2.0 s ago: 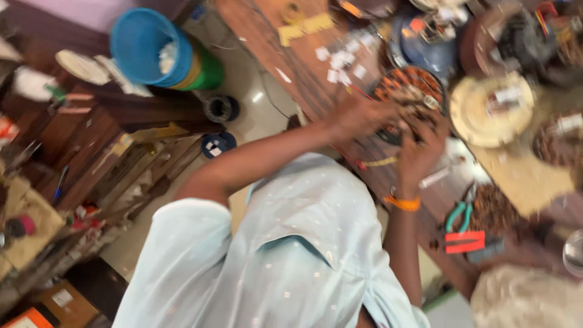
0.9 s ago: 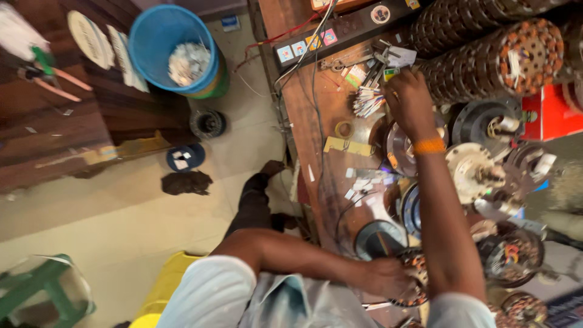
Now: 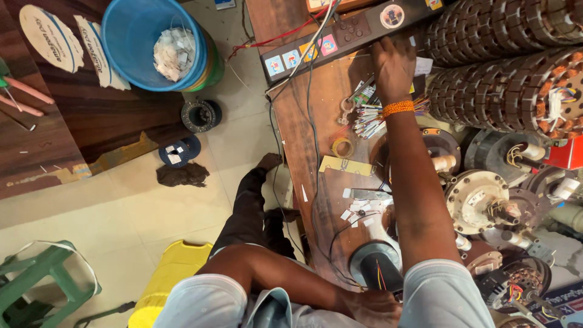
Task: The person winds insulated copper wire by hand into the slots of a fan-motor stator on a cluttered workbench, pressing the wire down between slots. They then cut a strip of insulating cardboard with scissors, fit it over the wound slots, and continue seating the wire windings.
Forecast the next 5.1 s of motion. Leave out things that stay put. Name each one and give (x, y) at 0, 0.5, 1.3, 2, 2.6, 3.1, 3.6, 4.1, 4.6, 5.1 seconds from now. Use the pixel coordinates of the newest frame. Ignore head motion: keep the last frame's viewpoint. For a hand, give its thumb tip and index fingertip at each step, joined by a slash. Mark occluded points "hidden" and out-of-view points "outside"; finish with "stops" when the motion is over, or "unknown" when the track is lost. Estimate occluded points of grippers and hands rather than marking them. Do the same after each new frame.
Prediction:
copper-wound fan stator with dark rim: (401, 302) (403, 307) (397, 301) (392, 294) (396, 298) (396, 298) (397, 301) (397, 298) (394, 293) (393, 294)
thin white insulating sleeve: hidden hidden outside (360, 314) (365, 300) (377, 308) hidden hidden hidden hidden
left hand: outside (383, 318)/(386, 321) (371, 303)/(382, 304) (364, 295)/(373, 294) (367, 299)/(375, 299) (368, 305)/(376, 300) (372, 304)/(378, 301) (368, 298)/(378, 297) (367, 295)/(376, 292) (364, 294)/(370, 293)
right hand: (374, 51)/(376, 46) (506, 207)/(513, 201) outside (339, 322)/(347, 322) (358, 304)/(366, 306) (386, 308)/(389, 310) (395, 316)/(405, 311) (380, 310)/(388, 309) (384, 301)/(389, 299) (388, 306)/(391, 305)

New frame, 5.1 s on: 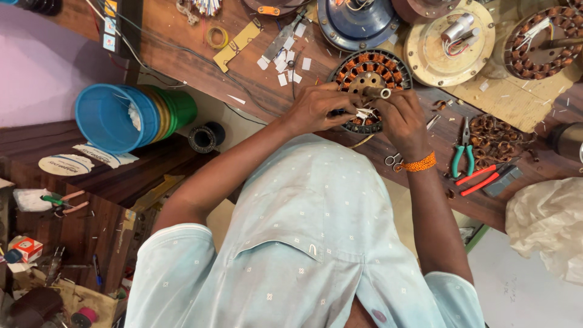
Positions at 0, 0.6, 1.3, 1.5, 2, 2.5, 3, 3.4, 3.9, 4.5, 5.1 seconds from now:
left hand: (350, 118)/(349, 111) (350, 119)/(349, 112) (351, 118)/(350, 111) (350, 118)/(350, 111) (352, 117)/(350, 110) (350, 116)/(353, 104) (346, 118)/(347, 110) (350, 119)/(355, 111) (347, 113)/(358, 100) (349, 112)/(355, 97) (345, 107)/(357, 97)
right hand: (383, 105)/(377, 100) (370, 108)/(371, 100) (374, 110)/(375, 104) (373, 107)/(373, 99) (370, 108)/(371, 99) (360, 121)/(361, 109) (359, 114)/(361, 112) (371, 118)/(372, 114) (378, 112)/(380, 101) (383, 112)/(381, 105) (399, 135)/(394, 131)

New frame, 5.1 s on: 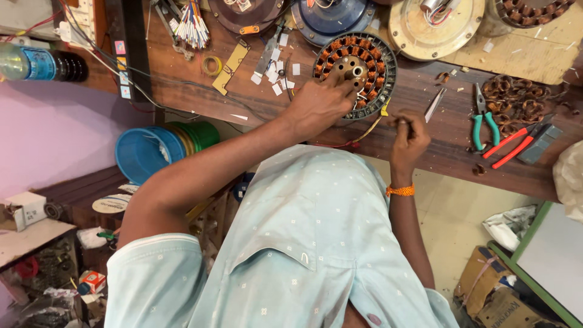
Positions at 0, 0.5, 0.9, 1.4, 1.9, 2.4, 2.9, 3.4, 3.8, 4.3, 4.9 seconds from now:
copper-wound fan stator with dark rim: (354, 75) (356, 75) (355, 75) (348, 77) (350, 76) (342, 78) (342, 78) (342, 78) (342, 78) (342, 78) (352, 76)
green-handled screwdriver: (108, 236) (108, 236) (108, 236) (108, 236) (108, 236) (108, 236) (108, 236) (108, 236) (110, 237) (312, 149) (400, 163)
left hand: (338, 101)/(348, 89) (338, 100)/(346, 84) (344, 103)/(351, 86) (306, 96)/(299, 86) (257, 91)/(270, 97) (230, 85)/(231, 80) (244, 178)/(247, 178) (119, 239)/(125, 243) (121, 234)/(123, 236) (282, 154)/(285, 149) (333, 116)/(353, 106)
right hand: (404, 118)/(397, 115) (378, 108)/(377, 101) (368, 108)/(361, 93) (374, 112)/(370, 96) (386, 112)/(381, 93) (413, 98)/(418, 81) (329, 64)/(322, 53) (354, 97)/(350, 89) (374, 147)/(372, 138) (316, 165)/(317, 139) (384, 145)/(390, 145)

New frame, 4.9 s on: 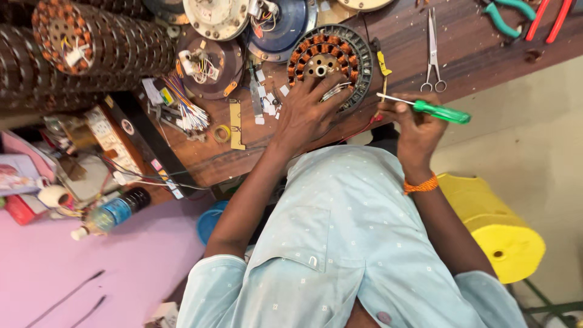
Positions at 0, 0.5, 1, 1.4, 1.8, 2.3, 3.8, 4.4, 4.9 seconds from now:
copper-wound fan stator with dark rim: (329, 67) (330, 67) (331, 67) (322, 58) (318, 57) (320, 58) (314, 57) stops
green-handled screwdriver: (428, 109) (376, 127) (362, 132) (345, 109) (386, 92) (369, 97) (360, 77) stops
left hand: (336, 110)/(347, 90) (335, 113)/(339, 92) (343, 115)/(342, 91) (328, 107)/(335, 82) (333, 93)/(336, 70) (324, 92)/(307, 71) (314, 93)/(313, 71) (317, 96)/(301, 71) (317, 112)/(290, 87)
right hand: (402, 103)/(408, 99) (353, 110)/(361, 109) (353, 111)/(358, 111) (355, 94)/(351, 92) (369, 80)/(370, 78) (355, 84)/(356, 80) (343, 45)/(339, 41) (336, 63)/(329, 60) (337, 67)/(326, 66)

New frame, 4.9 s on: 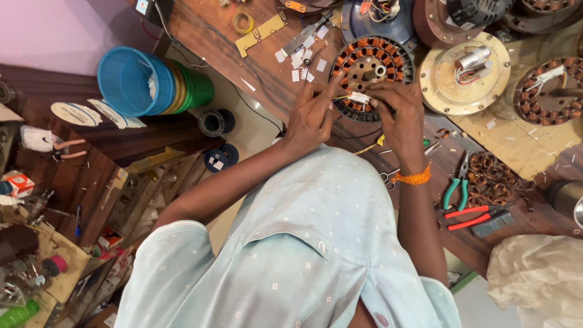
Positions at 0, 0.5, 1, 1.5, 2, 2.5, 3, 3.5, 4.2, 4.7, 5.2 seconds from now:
left hand: (328, 109)/(341, 71) (327, 123)/(341, 77) (329, 123)/(340, 74) (357, 108)/(363, 71) (355, 108)/(360, 94) (358, 110)/(367, 94) (355, 109)/(359, 101) (352, 107)/(363, 89) (362, 104)/(363, 96) (364, 106)/(361, 98) (362, 101)/(362, 89)
right hand: (374, 102)/(371, 92) (376, 103)/(368, 90) (367, 104)/(372, 96) (374, 106)/(378, 99) (374, 108)/(378, 100) (387, 108)/(387, 96) (376, 106)/(378, 97) (365, 106)/(370, 98) (389, 85)/(389, 94) (375, 87)/(382, 92) (385, 84)/(384, 85)

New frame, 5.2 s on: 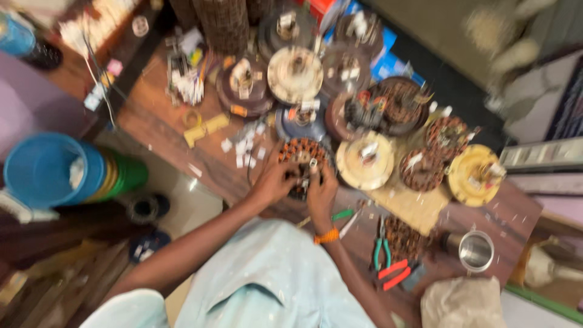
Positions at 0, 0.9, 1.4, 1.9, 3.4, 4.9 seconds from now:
steel scissors: (347, 227) (347, 227) (347, 227) (343, 233) (300, 212) (353, 247)
left hand: (297, 180)/(297, 171) (287, 180)/(285, 173) (282, 170)/(276, 167) (288, 178)/(286, 166) (280, 180)/(285, 174) (279, 169)/(270, 137)
right hand: (313, 167)/(313, 168) (342, 181)/(337, 178) (360, 282)/(352, 282) (330, 238)/(354, 228) (294, 214)/(282, 203) (349, 236)/(359, 234)

